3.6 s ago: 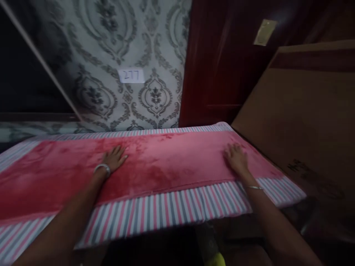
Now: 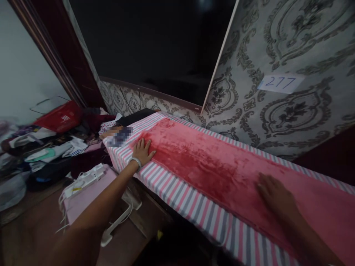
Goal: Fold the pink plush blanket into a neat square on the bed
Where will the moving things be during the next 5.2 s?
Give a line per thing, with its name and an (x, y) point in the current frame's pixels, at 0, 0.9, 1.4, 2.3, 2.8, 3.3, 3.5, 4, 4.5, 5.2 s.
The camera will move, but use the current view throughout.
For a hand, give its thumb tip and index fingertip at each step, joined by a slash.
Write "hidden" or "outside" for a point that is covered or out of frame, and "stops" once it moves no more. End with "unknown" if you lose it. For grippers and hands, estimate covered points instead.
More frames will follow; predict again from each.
left hand: (155, 150)/(149, 140) (154, 155)/(150, 143) (152, 155)/(150, 142) (154, 151)/(149, 141) (154, 148)/(151, 139) (211, 168)/(211, 154) (213, 169)/(212, 156) (209, 168)/(209, 156) (210, 168)/(211, 156) (191, 157)/(187, 145)

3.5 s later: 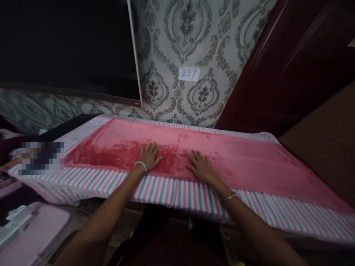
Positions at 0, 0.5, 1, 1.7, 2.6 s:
left hand: (161, 156)/(160, 146) (159, 157)/(159, 146) (160, 156)/(160, 146) (140, 153)/(135, 143) (128, 154)/(130, 145)
right hand: (186, 165)/(185, 154) (181, 138)/(180, 133) (177, 151)/(176, 143) (155, 169)/(151, 157) (161, 164)/(160, 154)

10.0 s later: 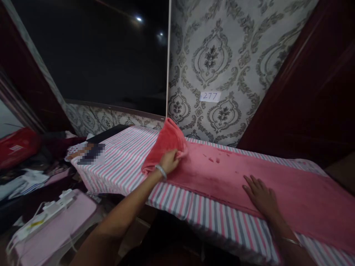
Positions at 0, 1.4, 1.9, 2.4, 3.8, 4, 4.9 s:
pink plush blanket: (214, 174) (232, 177) (234, 177) (239, 178) (234, 177) stops
left hand: (178, 158)/(177, 157) (180, 182)/(186, 177) (183, 184)/(189, 180) (186, 186)/(191, 181) (158, 169)/(159, 164) (159, 170)/(160, 165) (177, 184)/(179, 174)
right hand: (246, 186)/(244, 177) (190, 152)/(190, 145) (197, 155)/(197, 149) (197, 154)/(197, 157) (193, 181)/(193, 179) (192, 181)/(191, 171) (193, 185)/(194, 171)

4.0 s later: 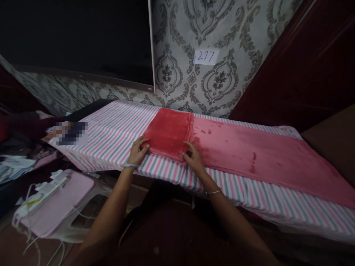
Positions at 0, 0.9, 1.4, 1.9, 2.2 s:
left hand: (149, 145)/(149, 140) (168, 157)/(169, 147) (164, 152)/(165, 141) (156, 147)/(158, 138) (154, 146)/(156, 137)
right hand: (182, 152)/(181, 144) (183, 156)/(184, 143) (184, 151)/(179, 141) (189, 143)/(183, 139) (187, 139)/(182, 135)

